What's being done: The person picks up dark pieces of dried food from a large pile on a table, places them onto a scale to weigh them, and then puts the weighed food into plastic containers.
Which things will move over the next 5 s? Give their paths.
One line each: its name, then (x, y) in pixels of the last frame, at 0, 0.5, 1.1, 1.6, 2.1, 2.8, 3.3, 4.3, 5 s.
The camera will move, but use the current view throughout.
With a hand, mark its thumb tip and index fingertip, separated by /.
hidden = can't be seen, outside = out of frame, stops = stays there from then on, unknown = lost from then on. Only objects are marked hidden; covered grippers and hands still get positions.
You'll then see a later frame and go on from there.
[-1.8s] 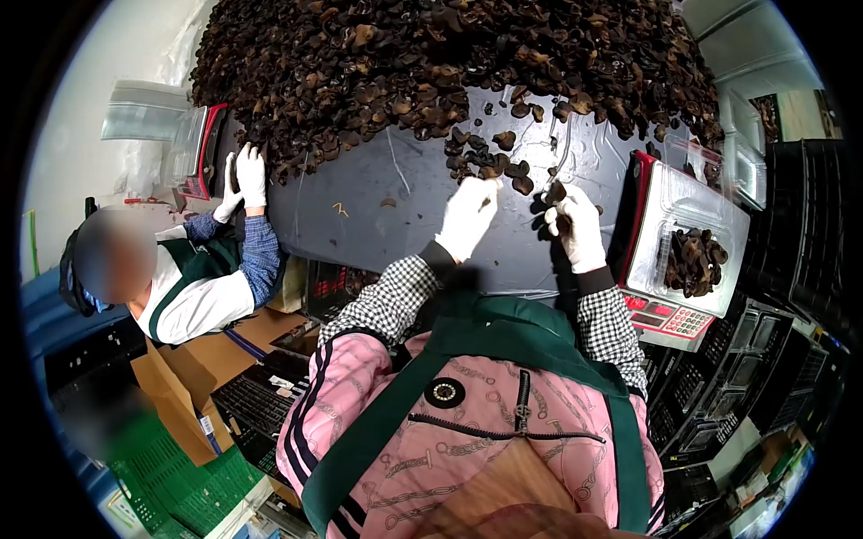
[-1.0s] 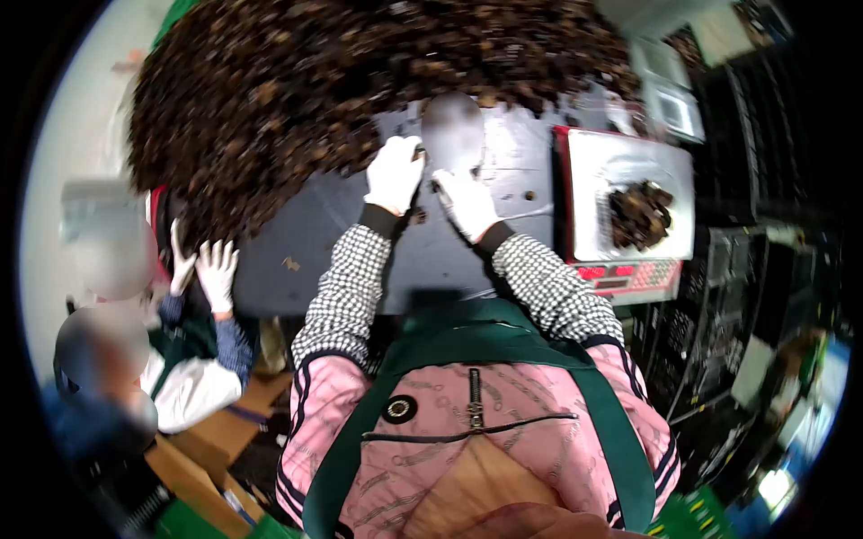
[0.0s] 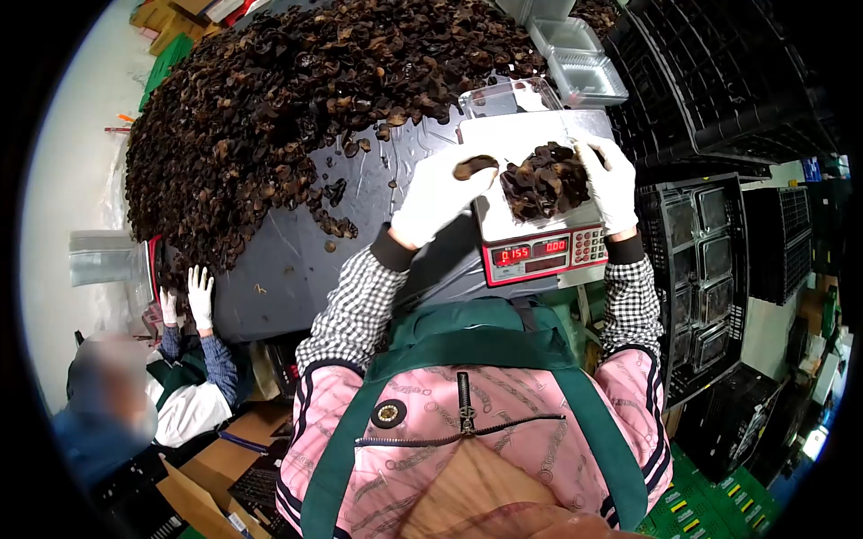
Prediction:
handful of dark dried mushrooms: (473, 167) (518, 158) (485, 146) (515, 166) (415, 185) (493, 183) (489, 186) (526, 186) (445, 128)
left hand: (490, 176)/(488, 156) (529, 165)/(525, 144) (507, 153)/(502, 136) (536, 175)/(533, 145) (428, 164)/(431, 163) (514, 181)/(514, 166) (520, 191)/(516, 194) (536, 179)/(534, 164) (474, 102)/(485, 102)
right hand: (580, 148)/(580, 136) (601, 150)/(589, 139) (600, 178)/(598, 169) (611, 182)/(607, 169) (556, 98)/(568, 81) (569, 91)/(568, 74) (628, 150)/(624, 133) (635, 184)/(627, 173) (617, 200)/(596, 197)

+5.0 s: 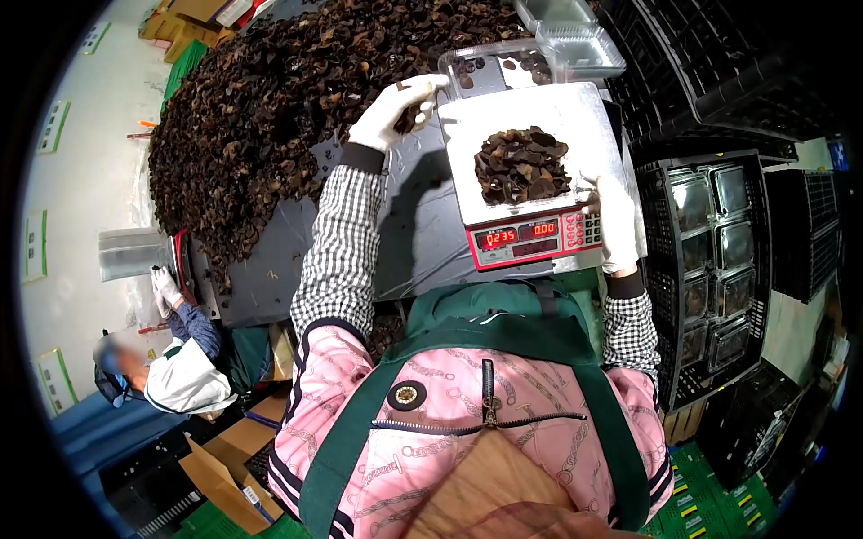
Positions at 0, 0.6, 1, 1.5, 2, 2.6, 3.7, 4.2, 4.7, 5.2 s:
clear plastic clamshell container: (519, 151) (523, 165) (527, 175) (596, 182) (710, 284) (700, 261) stops
handful of dark dried mushrooms: (409, 116) (449, 204) (451, 239) (508, 221) (592, 238) (577, 252) (555, 107) hidden hidden hidden
left hand: (433, 87)/(448, 85) (470, 201)/(466, 199) (481, 213)/(480, 226) (557, 222)/(551, 244) (630, 253)/(634, 255) (614, 256)/(618, 254) (598, 108)/(591, 121) (599, 71)/(593, 69) (594, 67)/(589, 66) (597, 59)/(593, 57)
right hand: (604, 178)/(584, 176) (581, 189)/(575, 187) (579, 188)/(572, 187) (639, 210)/(628, 195) (724, 294)/(717, 288) (645, 158)/(653, 141) (603, 149)/(638, 120) (637, 198)/(644, 179) (640, 206)/(642, 193) (639, 205)/(641, 192)

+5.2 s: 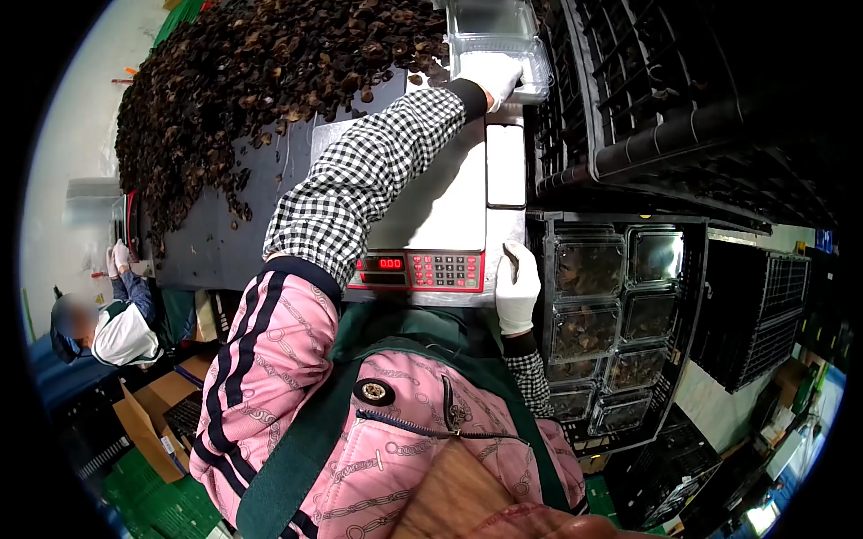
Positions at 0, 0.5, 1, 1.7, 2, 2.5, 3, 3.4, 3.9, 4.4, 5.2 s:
clear plastic clamshell container: (498, 62) (427, 77) (374, 196) (379, 185) stops
handful of dark dried mushrooms: hidden hidden hidden hidden hidden (259, 241) (266, 226) (262, 217) (252, 215) (251, 219) (253, 225)
left hand: (506, 83)/(503, 81) (407, 133)/(418, 123) (363, 256)/(363, 235) (296, 223)/(297, 209) (247, 222)/(245, 217) (233, 221)/(229, 211) (244, 207)/(246, 197) (233, 200)/(239, 190) (230, 197)/(233, 189) (231, 154)/(231, 144) (222, 182)/(222, 169)
right hand: (508, 258)/(513, 244) (510, 272)/(515, 256) (480, 266)/(480, 246) (343, 278)/(331, 260) (269, 251)/(266, 244) (258, 228)/(252, 226) (261, 208)/(260, 213) (265, 189)/(259, 197) (252, 198)/(248, 196) (249, 204)/(248, 203) (248, 213)/(249, 212)

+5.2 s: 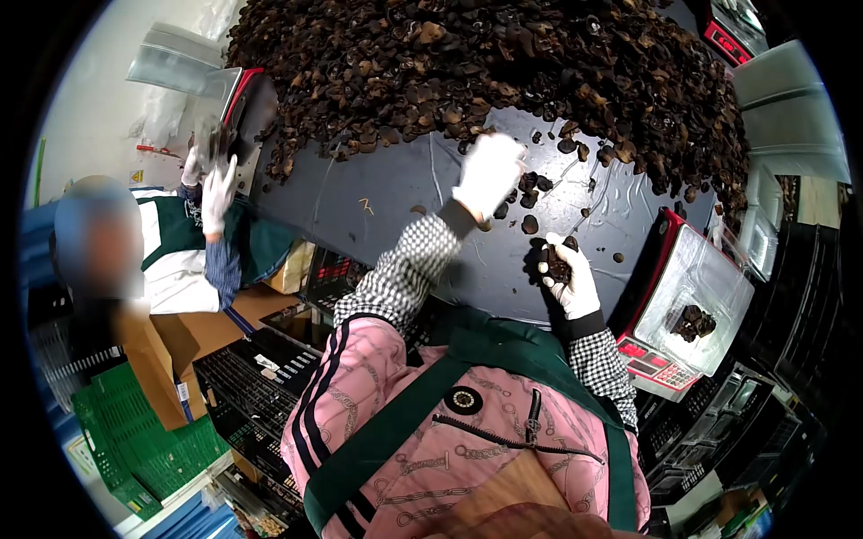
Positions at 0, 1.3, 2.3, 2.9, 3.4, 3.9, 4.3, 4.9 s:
handful of dark dried mushrooms: (558, 263) (702, 326) hidden hidden hidden hidden hidden hidden
small bunch of dark dried mushrooms: hidden (538, 165) (498, 204) (443, 215) (482, 219) (553, 257) hidden hidden
small bunch of dark dried mushrooms: hidden hidden (552, 227) (502, 207) (563, 255) (681, 351) hidden hidden
left hand: (517, 169)/(524, 152) (544, 189)/(547, 170) (495, 203)/(501, 193) (456, 198)/(469, 183) (484, 221)/(487, 211) (556, 259)/(562, 247) (701, 373)/(711, 356) (468, 238)/(472, 227)
right hand: (560, 246)/(549, 238) (699, 337)/(726, 308) (538, 224)/(537, 218) (505, 213)/(505, 203) (565, 258)/(559, 258) (680, 356)/(688, 339) (720, 355)/(730, 336) (690, 359)/(692, 336)

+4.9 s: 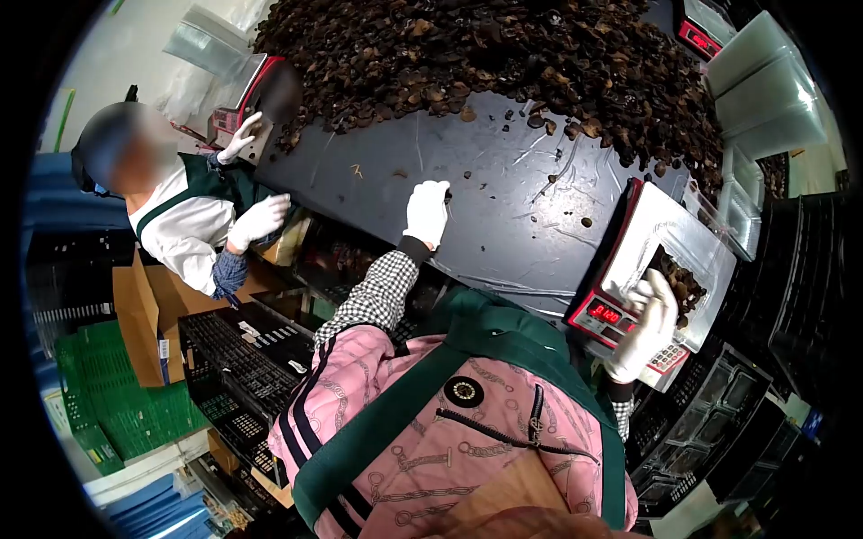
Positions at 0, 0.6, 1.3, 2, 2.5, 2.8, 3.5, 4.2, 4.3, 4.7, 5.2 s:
handful of dark dried mushrooms: hidden hidden hidden hidden hidden hidden (528, 224) (538, 270) (527, 264) (522, 234) (507, 250)
left hand: (442, 197)/(446, 187) (472, 120)/(483, 106) (415, 184)/(407, 150) (522, 37)/(515, 7) (488, 130)/(496, 96) (445, 141)/(460, 116) (453, 181)/(454, 175) (485, 169)/(494, 165) (486, 178)/(495, 170) (504, 223)/(516, 213) (482, 253)/(493, 235)
right hand: (660, 297)/(659, 274) (700, 292)/(712, 282) (563, 133)/(597, 105) (531, 46)/(555, 24) (521, 142)/(529, 104) (520, 207)/(517, 171) (539, 240)/(536, 222) (552, 243)/(527, 242) (553, 235)/(519, 233) (520, 233)/(523, 216) (507, 252)/(507, 247)

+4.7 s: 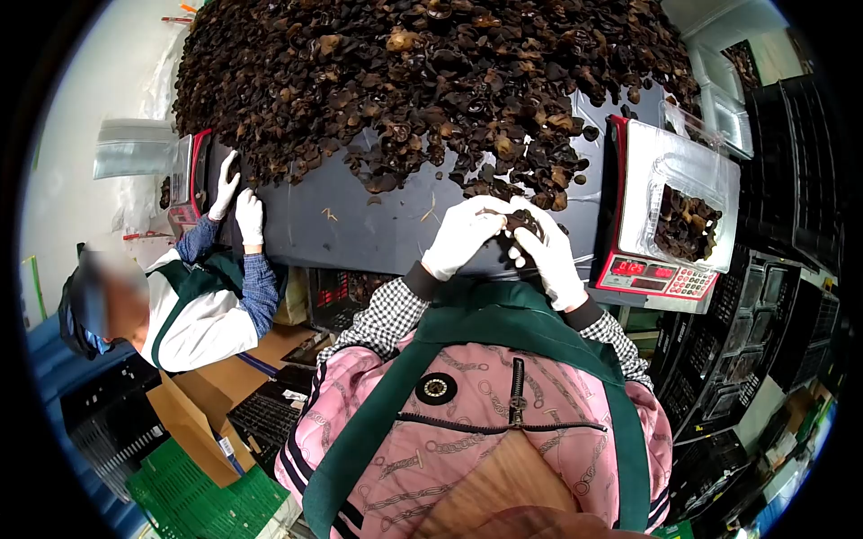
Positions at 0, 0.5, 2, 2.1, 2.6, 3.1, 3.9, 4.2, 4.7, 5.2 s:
handful of dark dried mushrooms: (522, 226) (511, 246) (566, 266) (568, 268) (568, 241) (568, 214) (573, 218) (575, 220) (579, 243) (580, 256)
dark dried mushroom piece: hidden hidden hidden hidden hidden hidden hidden (570, 162) (571, 158) (549, 149)
left hand: (499, 222)/(508, 207) (488, 260)/(492, 238) (453, 257)/(459, 252) (412, 287)/(418, 279) (459, 277)/(465, 261) (501, 205)/(503, 195) (546, 166)/(542, 156) (525, 181)/(527, 182) (563, 148)/(556, 143) (534, 138)/(540, 137)
right hand: (520, 228)/(515, 205) (513, 249)/(510, 242) (569, 249)/(557, 251) (571, 248)/(556, 249) (500, 263)/(502, 251) (554, 206)/(555, 214) (574, 167)/(581, 159) (568, 208)/(568, 211) (581, 226)/(575, 225) (587, 241)/(579, 233)

